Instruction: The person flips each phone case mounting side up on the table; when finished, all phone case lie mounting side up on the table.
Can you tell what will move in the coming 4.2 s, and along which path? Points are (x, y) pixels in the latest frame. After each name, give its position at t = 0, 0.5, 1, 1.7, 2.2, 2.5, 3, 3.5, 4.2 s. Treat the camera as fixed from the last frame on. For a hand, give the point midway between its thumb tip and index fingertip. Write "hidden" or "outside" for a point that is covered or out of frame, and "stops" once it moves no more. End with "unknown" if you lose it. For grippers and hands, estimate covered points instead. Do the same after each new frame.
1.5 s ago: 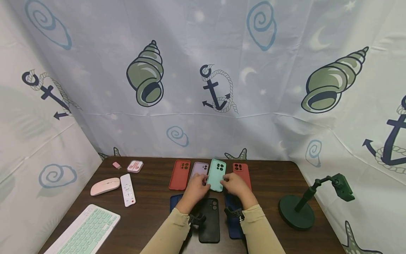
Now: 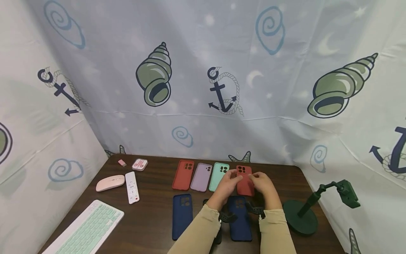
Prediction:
left hand: (234, 173) (236, 180) (237, 181) (242, 182) (242, 181) (242, 179) (240, 178) (235, 177) (229, 180)
right hand: (246, 175) (247, 177) (248, 176) (246, 174) (244, 173) (244, 175) (240, 180) stops

